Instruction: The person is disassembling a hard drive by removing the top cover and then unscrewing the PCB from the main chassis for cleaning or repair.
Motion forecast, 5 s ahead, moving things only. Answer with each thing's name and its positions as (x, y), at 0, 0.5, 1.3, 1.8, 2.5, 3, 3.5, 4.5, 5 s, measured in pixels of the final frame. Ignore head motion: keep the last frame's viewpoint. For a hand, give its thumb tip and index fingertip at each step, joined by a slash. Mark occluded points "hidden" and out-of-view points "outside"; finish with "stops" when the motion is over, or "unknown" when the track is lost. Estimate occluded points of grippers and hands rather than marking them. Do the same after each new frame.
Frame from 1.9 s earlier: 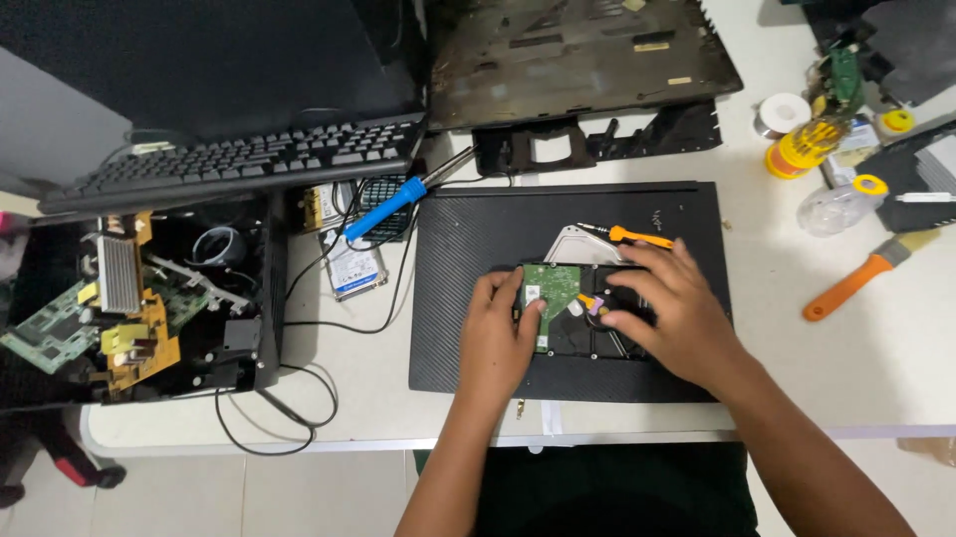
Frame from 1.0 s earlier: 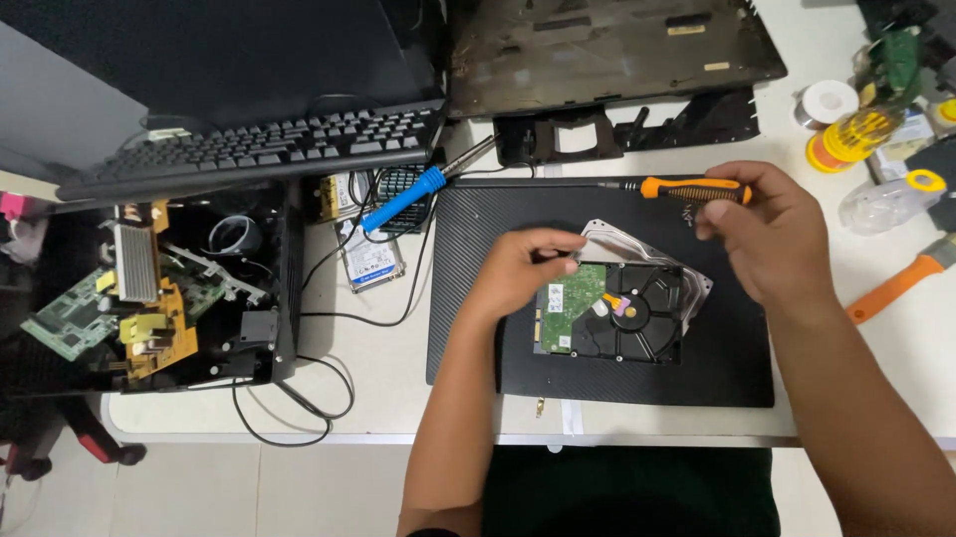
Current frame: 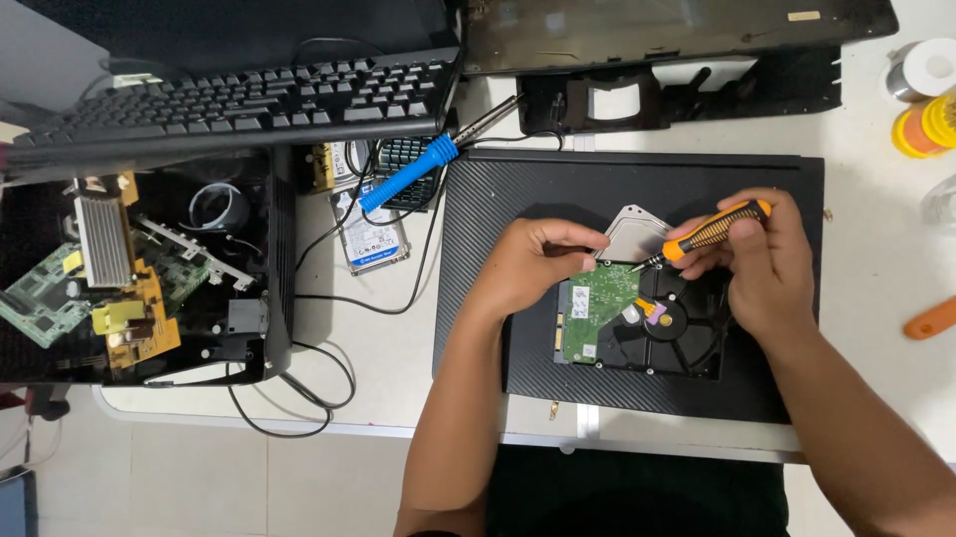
orange and black screwdriver: (704, 236) (703, 248) (668, 285) (672, 275) (667, 264) (651, 271) (662, 263) (679, 259) (663, 272)
left hand: (595, 262)/(608, 244) (600, 307)/(632, 252) (573, 292)/(618, 247) (572, 292)/(616, 245) (573, 290)/(615, 242) (573, 288)/(616, 242) (574, 287)/(614, 242) (620, 285)/(618, 278) (617, 278)/(608, 271)
right hand: (745, 219)/(727, 215) (747, 243)/(728, 226) (699, 293)/(694, 269) (660, 279)/(693, 252) (658, 265)/(685, 248) (643, 274)/(668, 254) (657, 261)/(683, 247) (696, 242)/(696, 245) (684, 260)/(663, 258)

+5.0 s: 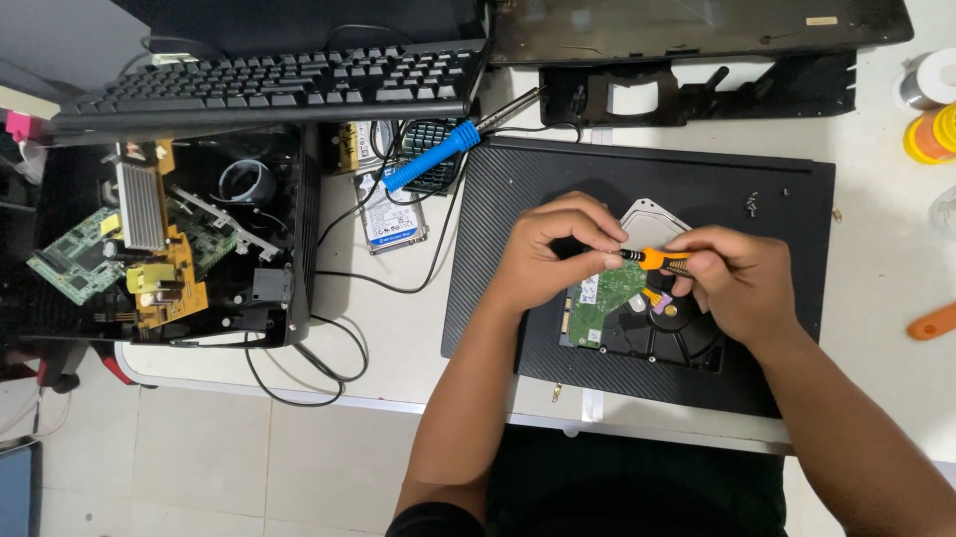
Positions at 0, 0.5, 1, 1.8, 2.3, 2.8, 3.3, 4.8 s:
left hand: (624, 261)/(616, 253) (625, 260)/(612, 253) (632, 265)/(616, 256) (631, 261)/(621, 251) (621, 249)/(615, 251) (584, 214)/(584, 228) (585, 292)/(611, 229) (586, 291)/(610, 242)
right hand: (690, 250)/(670, 249) (661, 270)/(656, 262) (646, 290)/(650, 257) (661, 273)/(645, 264) (650, 278)/(640, 241) (644, 295)/(618, 273) (642, 322)/(612, 306) (643, 337)/(611, 305)

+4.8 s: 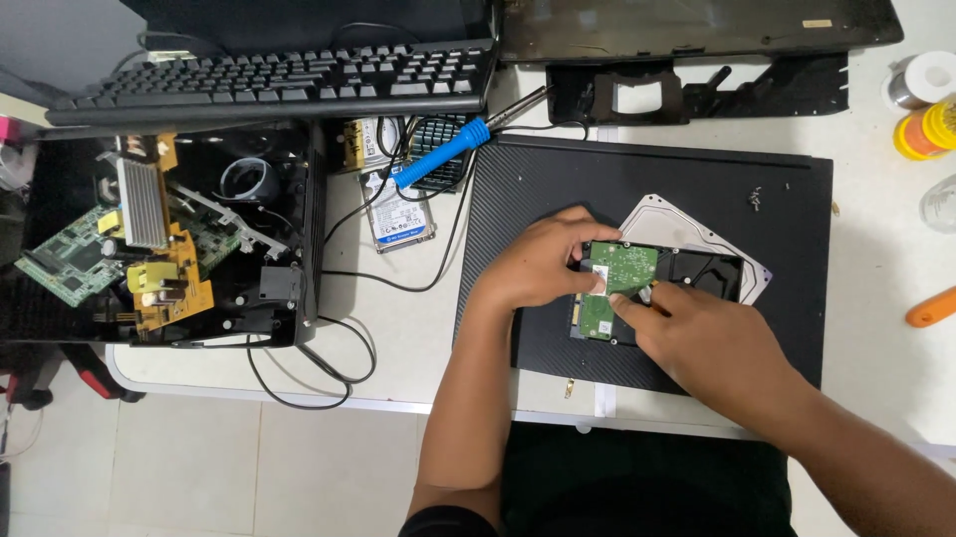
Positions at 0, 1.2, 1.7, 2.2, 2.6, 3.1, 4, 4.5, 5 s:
open hard drive with green circuit board: (657, 300) (655, 297) (654, 296) (655, 298) (658, 298) (657, 298) (665, 301) (704, 292) (597, 256)
silver hard drive cover: (683, 252) (683, 252) (683, 252) (683, 252) (683, 252) (683, 252) (683, 252) (683, 252) (692, 282)
orange and black screwdriver: hidden (656, 289) (654, 288) (655, 291) (670, 320) (844, 255) (901, 318) stops
left hand: (600, 288)/(623, 239) (599, 287)/(621, 239) (597, 285)/(620, 239) (600, 286)/(622, 239) (600, 257)/(621, 234) (609, 230)/(608, 237) (643, 346)/(629, 231) (698, 387)/(725, 248) (510, 278)/(647, 185)
right hand: (656, 333)/(624, 302) (649, 326)/(618, 301) (647, 328)/(617, 303) (644, 323)/(618, 296) (645, 317)/(621, 291) (802, 254)/(795, 219) (760, 314)/(772, 260) (791, 288)/(789, 252) (778, 293)/(766, 265)

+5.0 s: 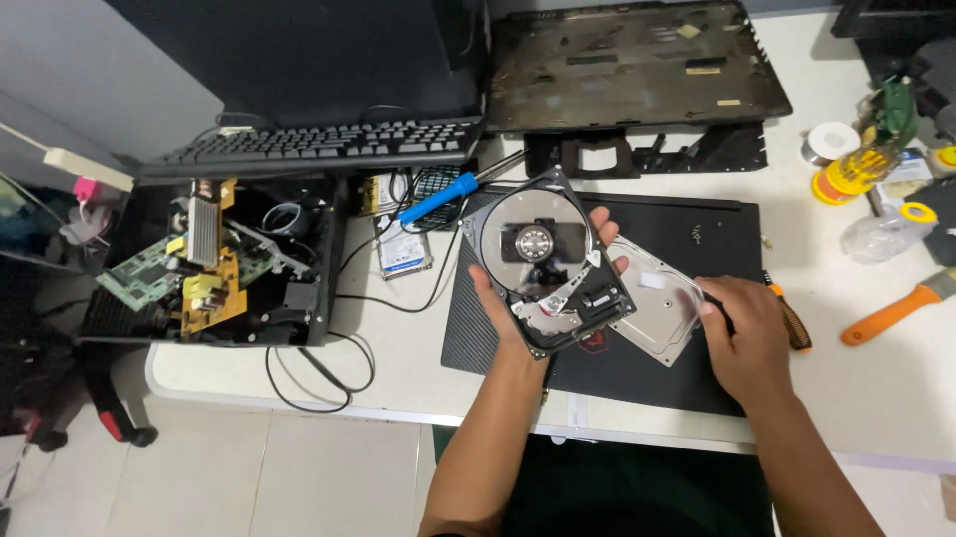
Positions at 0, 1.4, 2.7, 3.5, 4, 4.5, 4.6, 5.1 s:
open hard drive with green circuit board: (547, 263) (573, 280) (573, 279) (576, 278) (551, 278) (508, 261) (508, 260) (528, 255)
silver hard drive cover: (647, 303) (645, 300) (645, 300) (645, 300) (645, 300) (636, 295) (635, 296) (642, 281)
left hand: (471, 267)/(583, 209) (515, 245)/(585, 249) (514, 241)/(579, 249) (515, 236)/(589, 241) (478, 253)/(547, 230) (470, 247)/(508, 243) (472, 247)/(509, 244) (503, 247)/(524, 240)
right hand: (710, 304)/(700, 282) (633, 316)/(600, 281) (669, 287)/(602, 292) (642, 289)/(607, 257) (634, 268)/(620, 239) (586, 319)/(595, 248) (584, 319)/(593, 250) (587, 312)/(588, 256)

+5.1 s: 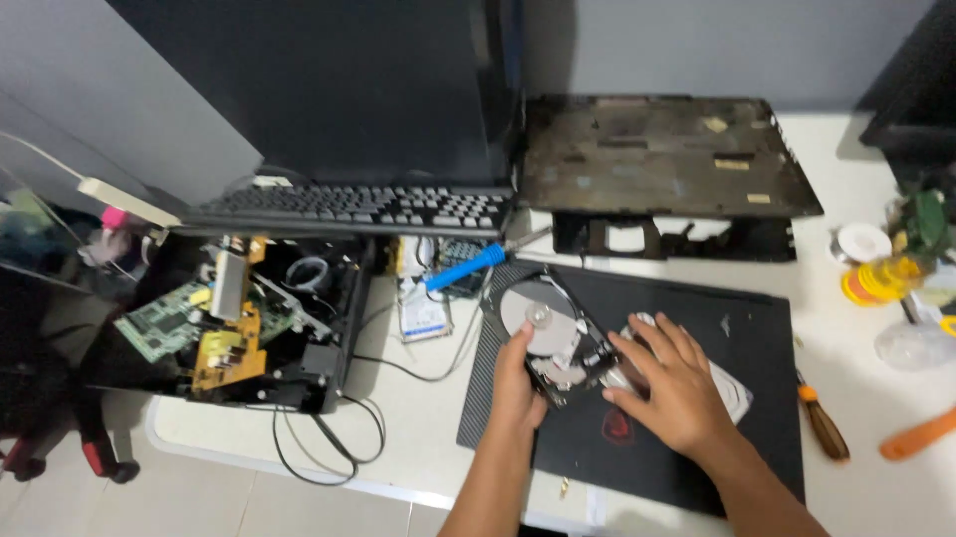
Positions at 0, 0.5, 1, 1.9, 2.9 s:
open hard drive with green circuit board: (554, 334) (547, 335) (583, 376) (587, 367) (598, 380)
silver hard drive cover: (675, 379) (680, 389) (636, 401) (604, 388) (593, 369)
left hand: (531, 327)/(551, 319) (520, 334)/(501, 307) (554, 354)/(538, 315) (566, 358)/(544, 312) (533, 326)/(554, 306)
right hand: (611, 397)/(615, 339) (613, 396)/(620, 332) (611, 379)/(629, 321) (650, 373)/(648, 319) (647, 365)/(645, 323)

